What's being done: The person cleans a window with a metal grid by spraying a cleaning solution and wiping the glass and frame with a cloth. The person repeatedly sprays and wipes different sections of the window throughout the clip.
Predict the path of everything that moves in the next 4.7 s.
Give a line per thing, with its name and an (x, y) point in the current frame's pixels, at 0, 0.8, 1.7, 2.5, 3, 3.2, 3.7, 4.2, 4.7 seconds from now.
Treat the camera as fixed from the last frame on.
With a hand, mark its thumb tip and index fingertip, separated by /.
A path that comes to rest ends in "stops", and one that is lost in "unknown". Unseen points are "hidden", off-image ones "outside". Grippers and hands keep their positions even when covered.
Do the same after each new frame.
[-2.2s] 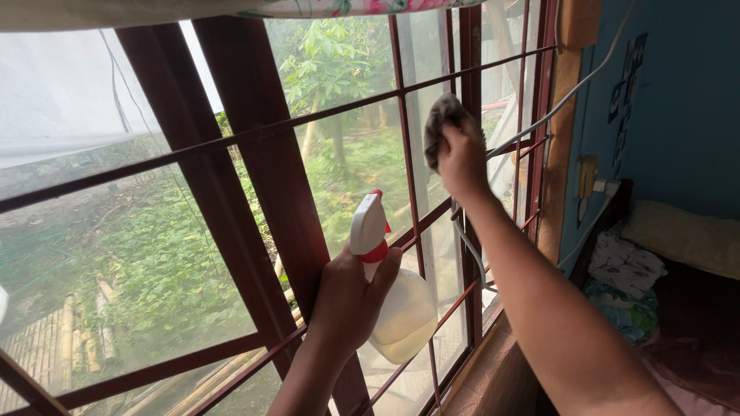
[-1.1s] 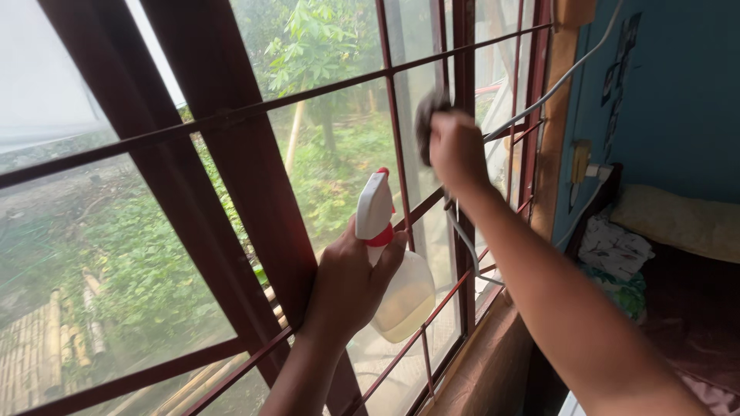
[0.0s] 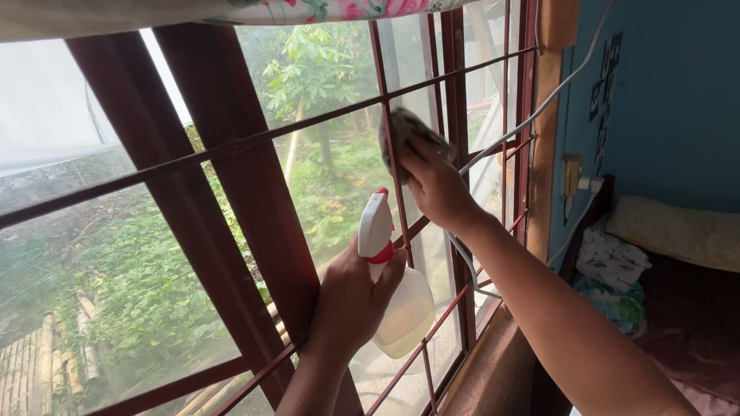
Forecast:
gray cleaning cloth: (407, 139) (331, 90) (358, 64) (429, 57) (393, 61) (431, 41) (410, 54) (445, 90) (425, 131)
right hand: (408, 177)/(395, 151) (336, 93)/(327, 67) (353, 76)/(335, 23) (412, 56)/(402, 32) (411, 61)/(392, 42) (417, 47)/(402, 25) (402, 52)/(396, 9) (484, 82)/(472, 69) (411, 148)/(416, 146)

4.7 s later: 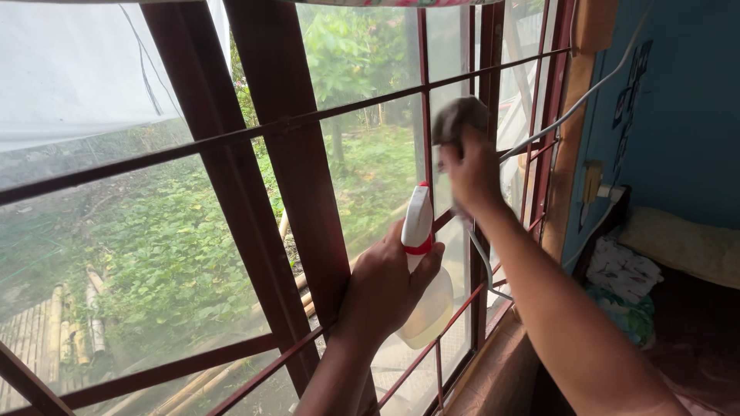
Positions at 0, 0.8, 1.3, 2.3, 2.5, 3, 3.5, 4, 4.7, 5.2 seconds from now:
gray cleaning cloth: (458, 127) (391, 82) (390, 85) (430, 131) (426, 157) (438, 200) (440, 201) (437, 84) (458, 91) (437, 104)
right hand: (442, 144)/(447, 142) (382, 112)/(405, 99) (367, 113)/(385, 88) (431, 145)/(437, 142) (428, 173)/(427, 161) (431, 220)/(433, 209) (428, 216)/(435, 209) (441, 116)/(445, 90) (458, 90)/(452, 78) (440, 101)/(447, 89)

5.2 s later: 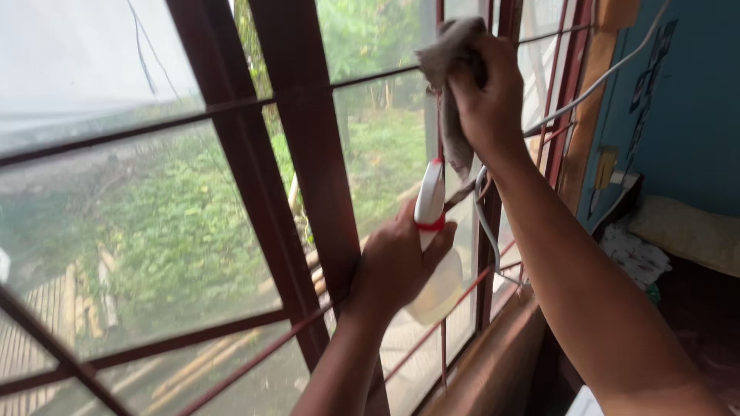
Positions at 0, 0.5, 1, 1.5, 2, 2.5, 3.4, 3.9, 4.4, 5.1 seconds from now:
spray bottle with white and red trigger head: (432, 246) (421, 347) outside outside outside outside outside outside outside outside
gray cleaning cloth: (453, 75) (452, 207) (302, 292) (269, 329) outside (86, 233) (142, 408) outside outside outside
left hand: (454, 225)/(429, 207) (430, 336)/(411, 312) outside outside outside outside outside outside outside outside
right hand: (456, 72)/(465, 58) (452, 220)/(451, 209) (317, 337)/(307, 307) (243, 373)/(257, 338) (111, 394)/(129, 325) (86, 183)/(102, 163) (183, 409)/(177, 378) outside/(222, 405) outside outside

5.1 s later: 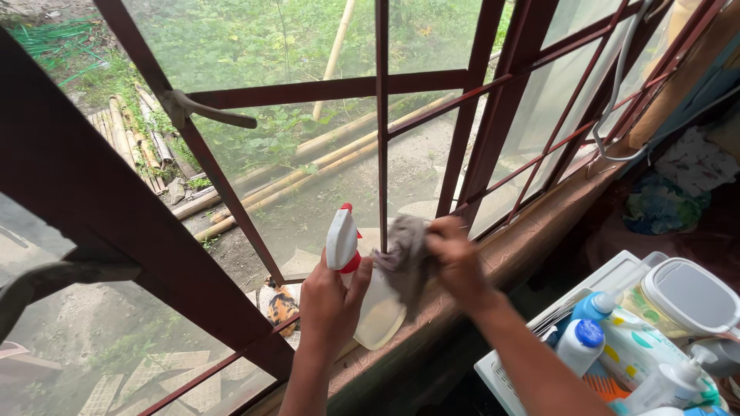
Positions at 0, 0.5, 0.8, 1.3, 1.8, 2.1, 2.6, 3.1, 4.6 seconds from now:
spray bottle with white and red trigger head: (362, 281) (366, 281) (363, 281) (365, 280) (365, 285) (364, 284) (425, 275) (429, 254) (445, 162)
gray cleaning cloth: (407, 254) (406, 242) (438, 237) (420, 251) (488, 158) (474, 172) (481, 143) (485, 121) outside
left hand: (371, 259)/(351, 250) (372, 261)/(353, 242) (371, 259)/(352, 241) (375, 259)/(355, 242) (373, 262)/(355, 259) (374, 270)/(356, 259) (436, 271)/(426, 241) (438, 250)/(424, 226) (466, 156)/(432, 111)
right hand: (426, 249)/(421, 240) (413, 267)/(404, 247) (469, 223)/(447, 205) (450, 247)/(427, 222) (525, 163)/(524, 143) (445, 180)/(450, 158) (449, 165)/(467, 135) (454, 146)/(465, 119) outside

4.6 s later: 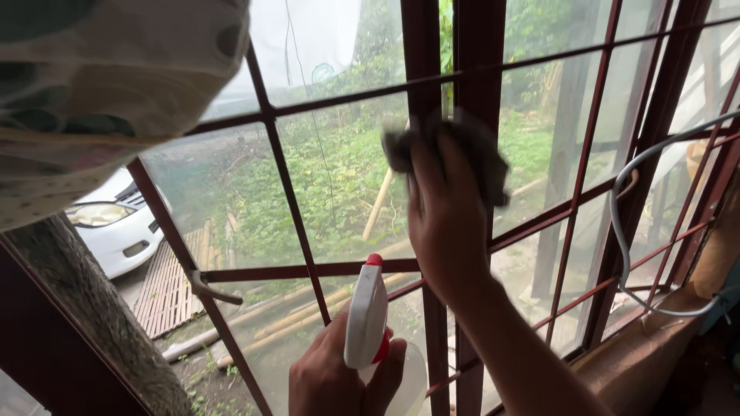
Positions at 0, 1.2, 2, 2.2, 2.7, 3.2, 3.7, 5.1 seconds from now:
spray bottle with white and red trigger head: (377, 347) (401, 317) (372, 234) (380, 265) (389, 305) (392, 322) (384, 314) (386, 403)
gray cleaning cloth: (449, 153) (475, 89) (452, 113) (458, 159) (445, 187) (441, 213) (451, 286) (483, 346)
left hand: (397, 341)/(369, 293) (419, 309)/(391, 259) (400, 199)/(359, 171) (405, 231)/(371, 212) (407, 278)/(373, 242) (410, 298)/(381, 261) (406, 294)/(371, 256) (403, 381)/(396, 365)
right hand: (413, 181)/(416, 139) (465, 123)/(449, 84) (441, 117)/(432, 96) (429, 183)/(425, 163) (419, 205)/(415, 184) (417, 229)/(416, 206) (433, 316)/(429, 289) (483, 351)/(485, 339)

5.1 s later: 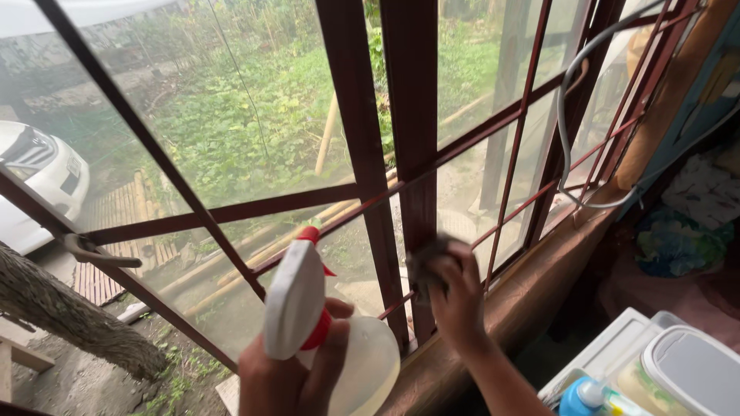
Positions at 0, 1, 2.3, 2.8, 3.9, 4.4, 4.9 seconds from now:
spray bottle with white and red trigger head: (326, 341) (329, 395) (362, 388) (365, 389) (364, 396) (365, 398) (373, 395)
gray cleaning cloth: (429, 263) (447, 272) (454, 258) (451, 281) (508, 227) (490, 268) (498, 252)
left hand: (342, 317)/(335, 301) (338, 379)/(333, 365) (371, 377)/(359, 348) (371, 383)/(354, 343) (374, 387)/(355, 350) (373, 389)/(358, 361) (384, 384)/(371, 358)
right hand: (429, 269)/(430, 257) (448, 278)/(445, 269) (454, 263)/(457, 247) (461, 278)/(460, 263) (510, 218)/(522, 210) (477, 267)/(485, 258) (493, 248)/(501, 246)

